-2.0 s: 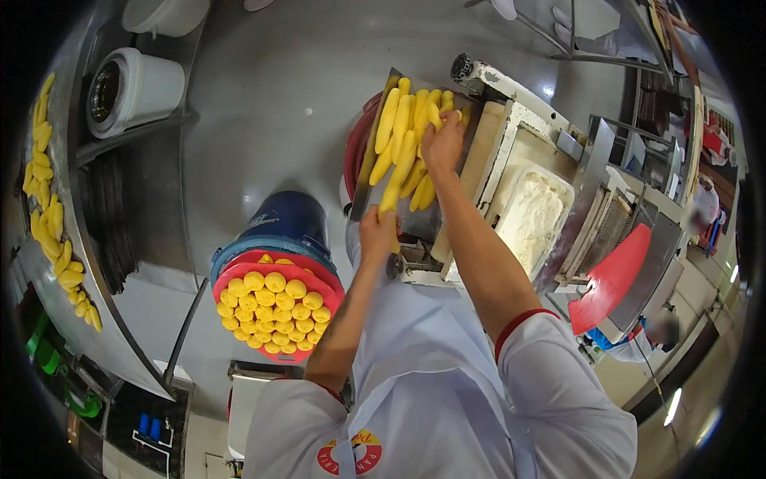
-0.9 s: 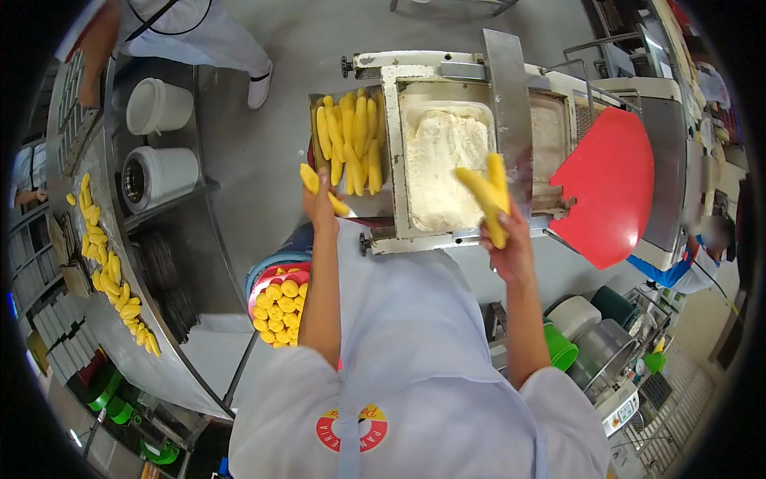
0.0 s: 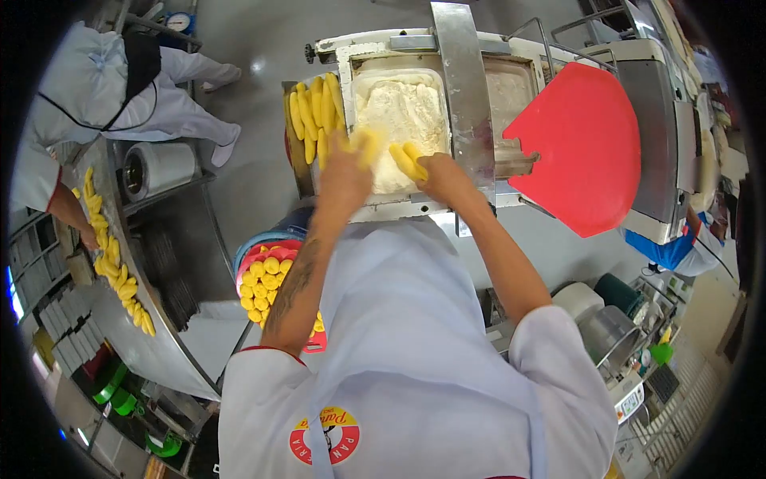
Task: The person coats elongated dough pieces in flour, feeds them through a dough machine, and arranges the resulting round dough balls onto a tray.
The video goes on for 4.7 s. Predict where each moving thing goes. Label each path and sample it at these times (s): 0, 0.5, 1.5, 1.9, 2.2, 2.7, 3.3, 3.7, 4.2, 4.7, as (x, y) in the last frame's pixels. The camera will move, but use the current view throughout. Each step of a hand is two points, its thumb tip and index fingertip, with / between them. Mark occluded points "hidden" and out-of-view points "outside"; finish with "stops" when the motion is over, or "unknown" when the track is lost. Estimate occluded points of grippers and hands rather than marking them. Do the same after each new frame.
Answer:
pair of yellow dough rolls: (409, 160) (412, 141) hidden hidden hidden hidden hidden hidden hidden hidden
bunch of yellow dough rolls: (364, 146) (403, 159) hidden hidden hidden hidden hidden hidden hidden hidden
pair of yellow dough rolls: hidden hidden hidden hidden (311, 96) (325, 95) (356, 97) (484, 67) (441, 103) (422, 118)
bunch of yellow dough rolls: hidden hidden hidden hidden hidden (306, 151) (299, 150) (300, 80) (405, 103) (396, 132)
left hand: (358, 167)/(351, 138) (402, 171)/(396, 166) (113, 324)/(119, 324) (301, 171)/(292, 162) (303, 116)/(286, 114) (318, 154)/(308, 154) (309, 155)/(306, 151) (306, 118)/(296, 100) (390, 126)/(391, 124) (389, 149)/(390, 145)
right hand: (421, 170)/(425, 148) (423, 170)/(426, 157) (92, 310)/(92, 296) (311, 213)/(312, 206) (300, 140)/(318, 120) (318, 108)/(338, 98) (364, 116)/(371, 95) (479, 115)/(494, 74) (444, 129)/(436, 108) (428, 155)/(418, 134)

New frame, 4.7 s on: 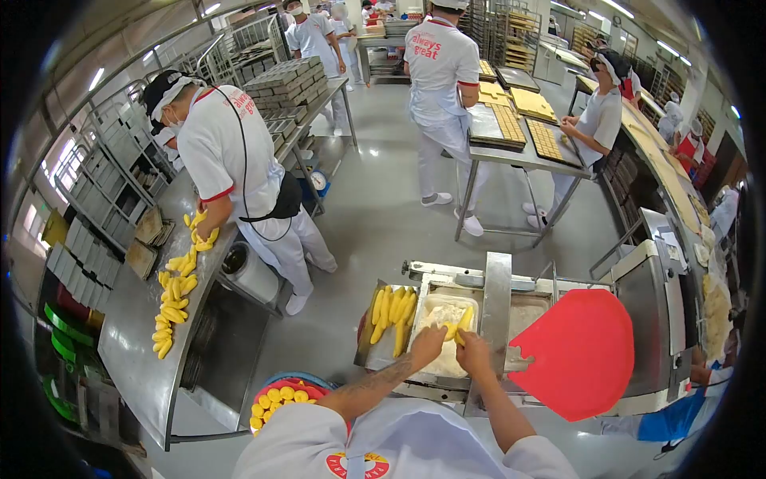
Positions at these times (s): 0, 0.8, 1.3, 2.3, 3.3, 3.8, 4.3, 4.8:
pair of yellow dough rolls: (463, 325) (412, 346) (182, 271) hidden hidden hidden hidden hidden
bunch of yellow dough rolls: (445, 332) (317, 357) (159, 288) hidden hidden hidden hidden hidden
pair of yellow dough rolls: hidden hidden hidden (398, 329) (450, 350) (480, 348) (460, 318) (476, 292)
bunch of yellow dough rolls: hidden hidden hidden hidden (403, 301) (393, 308) (423, 297) (454, 273)
left hand: (438, 341)/(439, 339) (320, 360)/(320, 352) (158, 295)/(166, 290) (400, 334)/(397, 330) (408, 314)/(397, 311) (394, 311)/(392, 308) (413, 323)/(417, 312) (444, 297)/(448, 285)
right hand: (460, 349)/(458, 335) (414, 349)/(418, 336) (190, 272)/(198, 257) (416, 385)/(417, 381) (443, 356)/(447, 356) (471, 356)/(477, 352) (462, 338)/(462, 326) (475, 312)/(474, 301)

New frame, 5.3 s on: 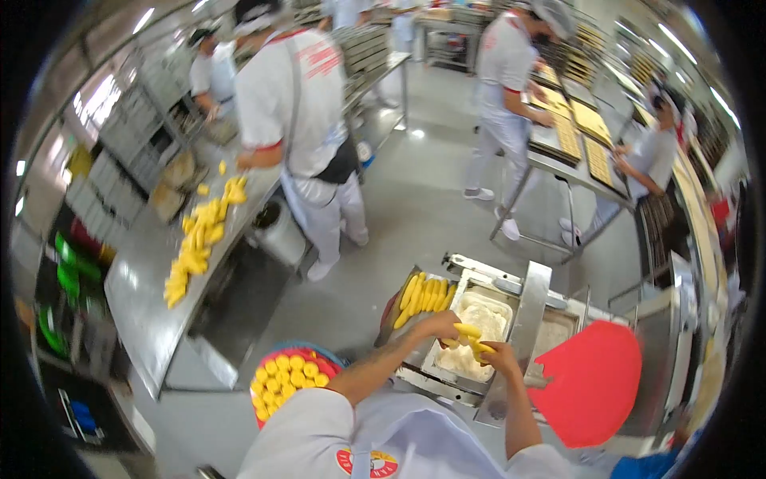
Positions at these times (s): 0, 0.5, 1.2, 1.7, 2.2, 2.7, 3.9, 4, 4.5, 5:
pair of yellow dough rolls: (482, 348) (366, 296) hidden hidden hidden hidden hidden hidden hidden hidden
bunch of yellow dough rolls: (466, 332) (281, 319) hidden hidden hidden hidden hidden hidden hidden hidden
bunch of yellow dough rolls: hidden hidden (410, 286) (420, 284) (419, 293) (427, 265) (475, 333) (493, 314) (496, 321) (395, 323)
yellow dough roll: hidden hidden hidden hidden hidden (440, 319) (486, 347) (513, 324) (517, 327) (468, 339)
left hand: (454, 339)/(455, 335) (283, 314)/(285, 311) (396, 319)/(391, 310) (422, 298)/(408, 291) (421, 294)/(424, 297) (427, 273)/(432, 268) (462, 340)/(466, 333) (473, 332)/(479, 327) (472, 337)/(480, 336) (393, 329)/(397, 324)
right hand: (480, 356)/(479, 346) (368, 294)/(366, 286) (420, 351)/(419, 351) (453, 376)/(455, 372) (443, 339)/(446, 333) (433, 328)/(443, 314) (488, 350)/(491, 347) (504, 341)/(506, 336) (510, 343)/(509, 336) (467, 331)/(466, 330)

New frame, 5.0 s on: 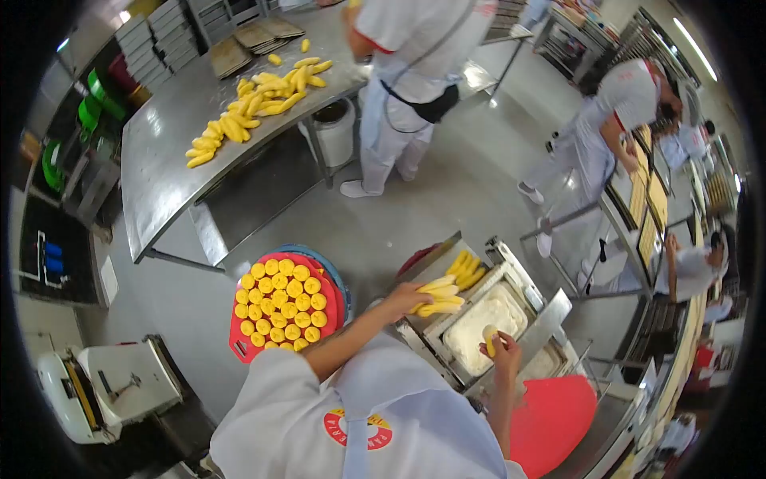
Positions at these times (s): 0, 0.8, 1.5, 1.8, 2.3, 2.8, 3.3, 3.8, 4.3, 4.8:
small bunch of yellow dough rolls: (466, 269) (466, 269) (470, 272) (455, 270) (491, 302) (499, 322) (445, 304) hidden hidden hidden
yellow dough roll: hidden hidden hidden hidden (521, 340) (516, 352) (478, 343) hidden hidden hidden
left hand: (431, 300)/(434, 294) (392, 245)/(394, 237) (476, 278)/(467, 265) (456, 272)/(457, 267) (484, 314)/(490, 290) (490, 329)/(504, 315) (441, 302)/(443, 296) (290, 102)/(275, 94) (470, 379)/(476, 374) (545, 403)/(535, 394)
right hand: (494, 334)/(492, 330) (421, 296)/(417, 293) (454, 359)/(454, 355) (471, 315)/(481, 313) (514, 344)/(525, 337) (515, 360)/(517, 354) (483, 339)/(482, 336) (326, 104)/(339, 90) (515, 434)/(501, 437) outside

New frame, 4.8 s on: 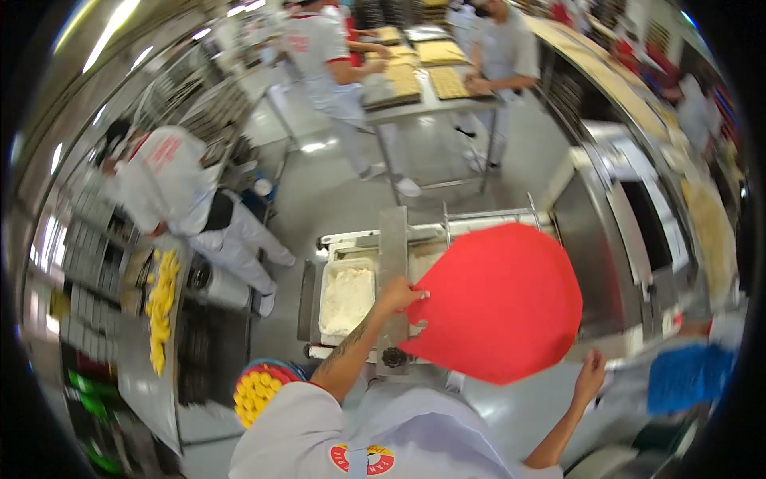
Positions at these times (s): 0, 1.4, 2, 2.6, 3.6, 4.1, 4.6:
empty red tray with broken handle: (497, 302) outside hidden hidden hidden hidden hidden
red tray of dimpled dough balls: (263, 396) (263, 396) (263, 396) (263, 396) (273, 409) (273, 410) (249, 409)
left hand: (426, 292)/(414, 295) outside unknown
right hand: (586, 352)/(587, 350) outside unknown

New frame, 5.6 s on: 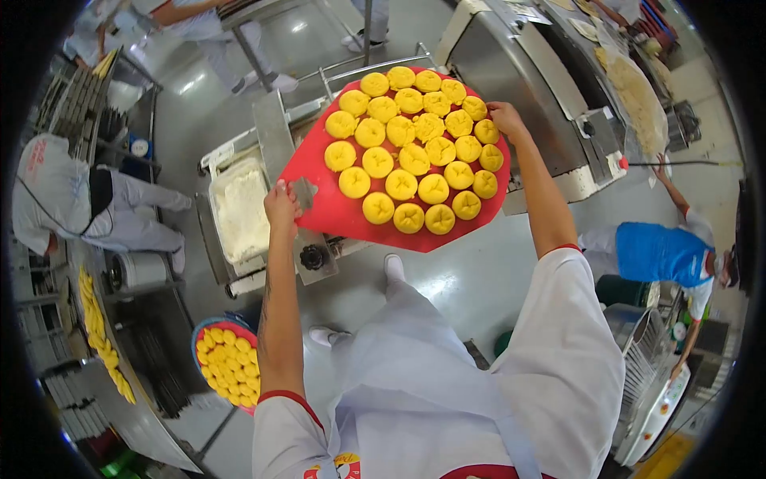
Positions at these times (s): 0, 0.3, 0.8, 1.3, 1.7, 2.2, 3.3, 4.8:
red tray of dimpled dough balls: (409, 156) (409, 161) (371, 178) (371, 178) (371, 178) (371, 178) hidden hidden
red tray of smooth dough balls: (230, 364) (230, 364) (230, 364) (239, 393) (249, 406) (233, 418) outside outside
left hand: (282, 181)/(292, 187) (243, 262)/(258, 252) (246, 463)/(254, 460) (231, 454)/(244, 452) (238, 457)/(250, 457) outside outside/(125, 474) unknown
right hand: (496, 111)/(488, 101) (461, 166)/(454, 144) (195, 352)/(194, 350) (201, 351)/(200, 347) (226, 367)/(228, 364) (225, 369)/(224, 362) outside unknown

